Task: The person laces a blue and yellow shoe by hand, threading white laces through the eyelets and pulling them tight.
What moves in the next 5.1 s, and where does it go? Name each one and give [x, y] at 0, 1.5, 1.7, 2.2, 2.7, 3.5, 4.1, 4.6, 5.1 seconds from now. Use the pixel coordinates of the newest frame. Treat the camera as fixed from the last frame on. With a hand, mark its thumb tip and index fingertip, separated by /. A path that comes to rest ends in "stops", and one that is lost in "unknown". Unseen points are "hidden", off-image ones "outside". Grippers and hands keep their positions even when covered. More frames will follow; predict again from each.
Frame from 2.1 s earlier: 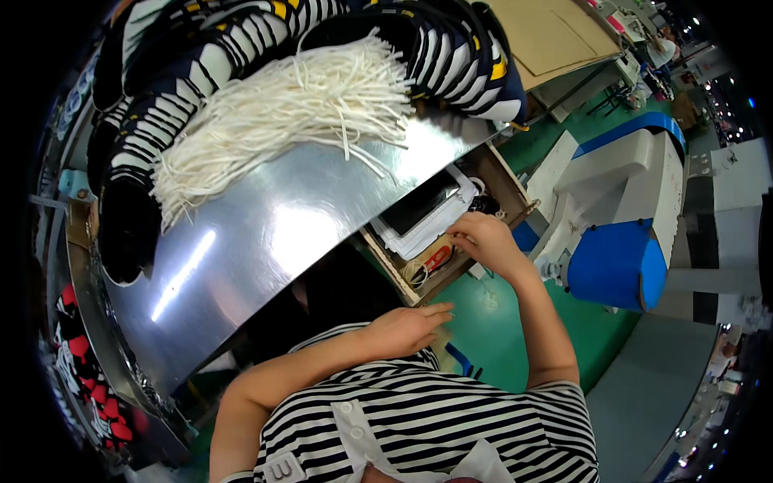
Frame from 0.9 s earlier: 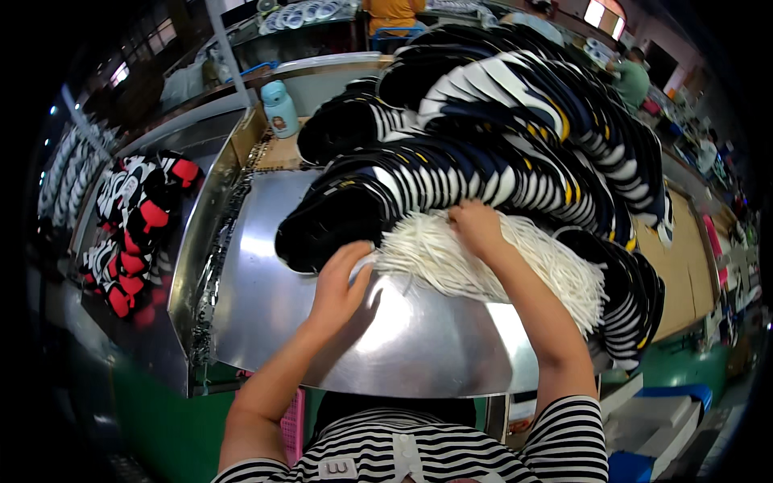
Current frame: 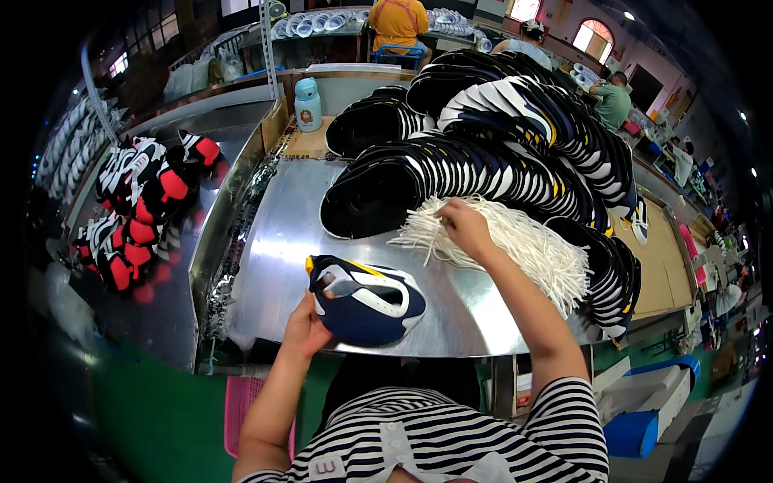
navy, white and yellow shoe upper: [366, 301] [381, 309] [383, 295] [391, 298] [398, 298] [392, 299] [384, 316] [401, 309] [402, 288]
white shoelace: [442, 220] [421, 317] [423, 321] [425, 317] [428, 325] [419, 321] [420, 327] [422, 332] [431, 311]
small lacing awl: hidden [439, 295] [441, 296] [445, 306] [443, 314] [439, 312] [433, 317] [441, 322] [448, 326]
left hand: [308, 291]/[332, 279] [398, 285]/[394, 305] [402, 303]/[389, 292] [403, 283]/[417, 303] [419, 300]/[420, 300] [412, 309]/[412, 301] [413, 327]/[414, 311] [405, 302]/[406, 308] [411, 318]/[410, 307]
right hand: [443, 220]/[440, 217] [423, 289]/[422, 294] [423, 290]/[421, 294] [427, 300]/[423, 305] [424, 313]/[425, 315] [432, 317]/[432, 308] [427, 326]/[433, 310] [450, 309]/[455, 291] [432, 322]/[434, 323]

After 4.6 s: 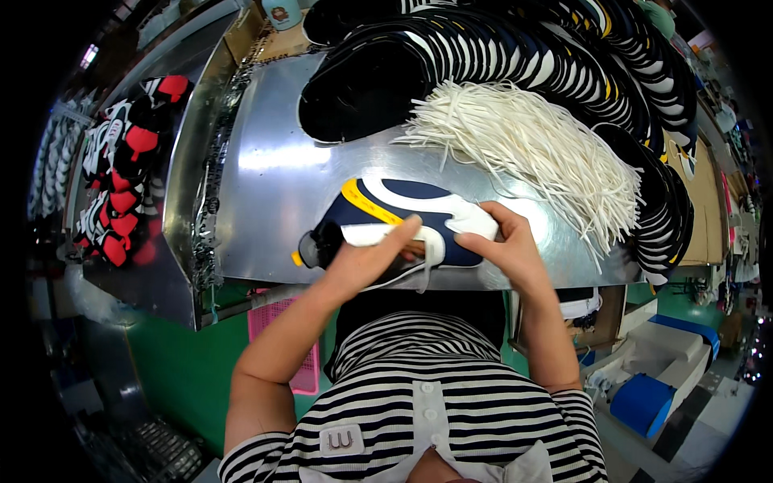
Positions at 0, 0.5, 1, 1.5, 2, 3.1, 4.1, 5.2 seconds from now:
navy, white and yellow shoe upper: [401, 229] [401, 203] [402, 231] [406, 220] [404, 217] [405, 223] [401, 213] [426, 226]
white shoelace: [428, 262] [439, 232] [451, 282] [449, 232] [445, 221] [427, 205] [428, 261] [396, 198]
small lacing awl: [452, 247] [462, 249] [497, 299] [481, 197] [475, 180] hidden [488, 216] [514, 229]
left hand: [403, 224]/[407, 228] [412, 246]/[410, 230] [411, 250]/[407, 236] [433, 238]/[424, 228] [439, 243]/[423, 240] [423, 249]/[432, 236] [425, 235]/[419, 241] [275, 186]/[275, 184]
right hand: [464, 231]/[471, 205] [442, 245]/[444, 244] [476, 302]/[472, 296] [455, 202]/[448, 192] [451, 180]/[446, 166] [433, 250]/[442, 224] [454, 226]/[478, 196] [482, 227]/[496, 212]

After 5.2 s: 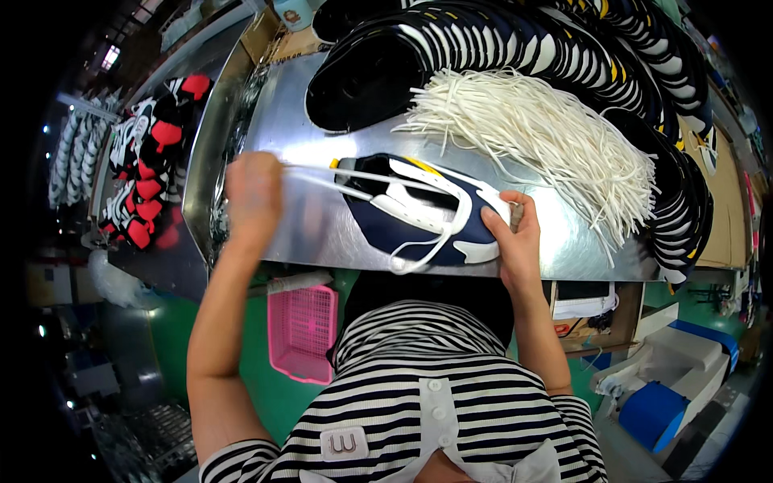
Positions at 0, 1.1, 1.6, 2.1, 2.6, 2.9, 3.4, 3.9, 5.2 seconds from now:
navy, white and yellow shoe upper: [423, 211] [410, 200] [404, 182] [392, 206] [393, 207] [395, 207] [394, 207] [396, 217] [399, 205]
white shoelace: [393, 184] [367, 185] [428, 206] [423, 219] [423, 227] [422, 228] [423, 228] [366, 190] [418, 210]
small lacing awl: [515, 215] [496, 203] [452, 193] [443, 207] [454, 217] [447, 213] [451, 173] [439, 150] [427, 238]
left hand: [276, 174]/[276, 172] [289, 196]/[298, 191] [418, 182]/[414, 168] [416, 193]/[407, 210] [414, 210]/[407, 204] [413, 209]/[408, 205] [402, 210]/[405, 205] [288, 207]/[277, 214] [406, 231]/[397, 210]
right hand: [480, 212]/[496, 197] [478, 204]/[497, 185] [431, 194]/[431, 188] [421, 208]/[435, 184] [439, 217]/[445, 210] [438, 216]/[444, 213] [440, 187]/[442, 176] [430, 176]/[436, 164] [424, 244]/[434, 218]

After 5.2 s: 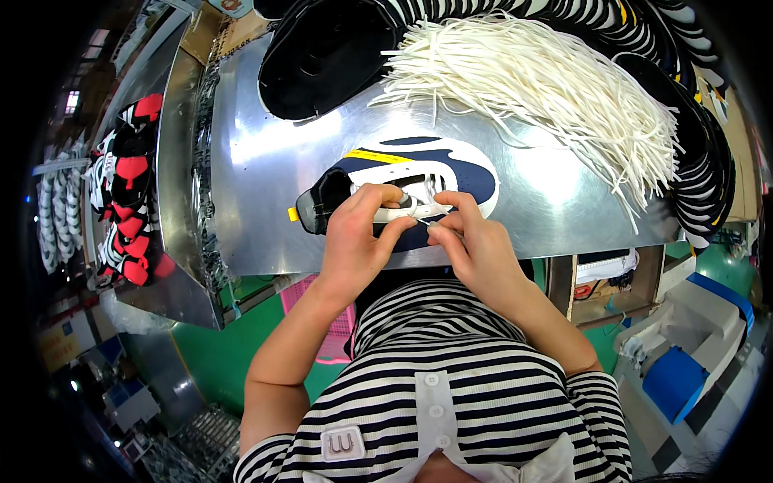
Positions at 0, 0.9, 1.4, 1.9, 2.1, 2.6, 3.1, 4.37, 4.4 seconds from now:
navy, white and yellow shoe upper: [399, 192] [407, 212] [401, 214] [397, 217] [392, 214] [390, 217] [386, 212] [405, 207] [409, 207]
white shoelace: [422, 196] [432, 226] [418, 239] [429, 225] [423, 220] [418, 228] [416, 218] [417, 211] [420, 212]
small lacing awl: [436, 226] [474, 244] [432, 226] [451, 194] [441, 191] [437, 194] [447, 206] [445, 205] [454, 204]
left hand: [410, 221]/[397, 200] [410, 240]/[405, 228] [405, 259]/[407, 254] [411, 242]/[386, 189] [405, 224]/[367, 172] [405, 211]/[378, 180] [398, 208]/[377, 184] [402, 219]/[385, 180] [406, 230]/[389, 188]
right hand: [433, 234]/[441, 202] [457, 248]/[459, 219] [422, 238]/[415, 221] [423, 194]/[423, 175] [413, 198]/[412, 183] [412, 200]/[411, 189] [432, 211]/[435, 189] [442, 206]/[435, 194] [446, 205]/[443, 192]

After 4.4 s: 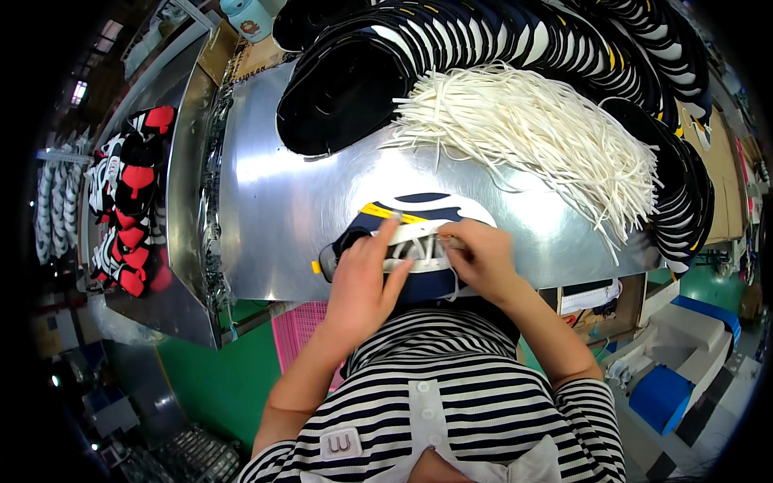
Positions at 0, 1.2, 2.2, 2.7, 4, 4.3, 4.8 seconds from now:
navy, white and yellow shoe upper: [411, 245] [416, 196] [412, 222] [412, 226] [407, 246] [418, 255] [401, 245]
white shoelace: [420, 250] [443, 220] [438, 226] [437, 232] [427, 270] [446, 268] [420, 249]
small lacing awl: [451, 243] [464, 291] [471, 260] [449, 252] [444, 246] [449, 238] [456, 227]
left hand: [407, 266]/[393, 227] [424, 243]/[419, 227] [437, 246]/[418, 236] [435, 260]/[424, 248] [419, 280]/[420, 274] [424, 290]/[430, 274] [407, 246]/[383, 205]
right hand: [443, 244]/[441, 232] [438, 301]/[437, 293] [457, 258]/[464, 244] [442, 255]/[454, 244] [429, 260]/[429, 243] [523, 187]/[532, 168] [433, 246]/[432, 237]

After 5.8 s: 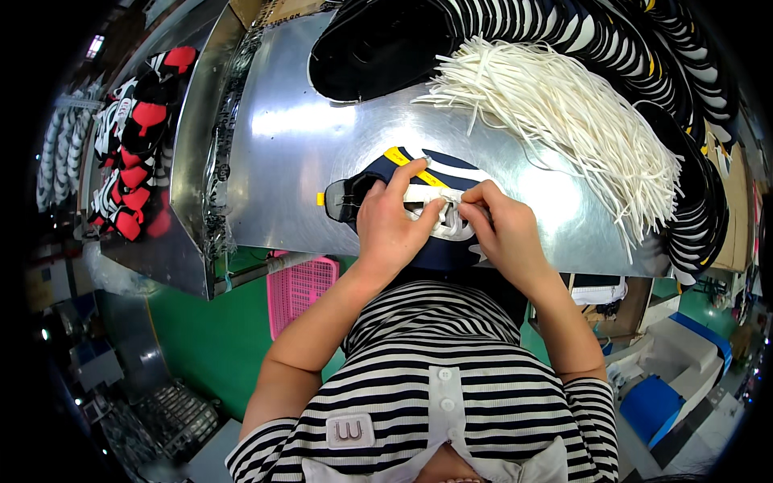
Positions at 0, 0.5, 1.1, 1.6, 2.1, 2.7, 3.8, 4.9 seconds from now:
white shoelace: [446, 216] [434, 224] [426, 216] [424, 217] [430, 223] [452, 218] [446, 207] [440, 214]
small lacing awl: [472, 206] [466, 195] [458, 182] [446, 224] [456, 232] [465, 241] [465, 248] [441, 254]
left hand: [435, 205]/[419, 167] [415, 201]/[414, 173] [414, 209]/[401, 162] [431, 228]/[424, 183] [416, 187]/[415, 161] [430, 244]/[426, 220] [433, 245]/[427, 225] [421, 248]/[417, 230]
right hand: [462, 208]/[468, 199] [449, 205]/[451, 173] [458, 189]/[457, 178] [446, 228]/[434, 211] [418, 282]/[412, 277] [443, 240]/[449, 237] [453, 249]/[461, 244] [445, 257]/[456, 250]

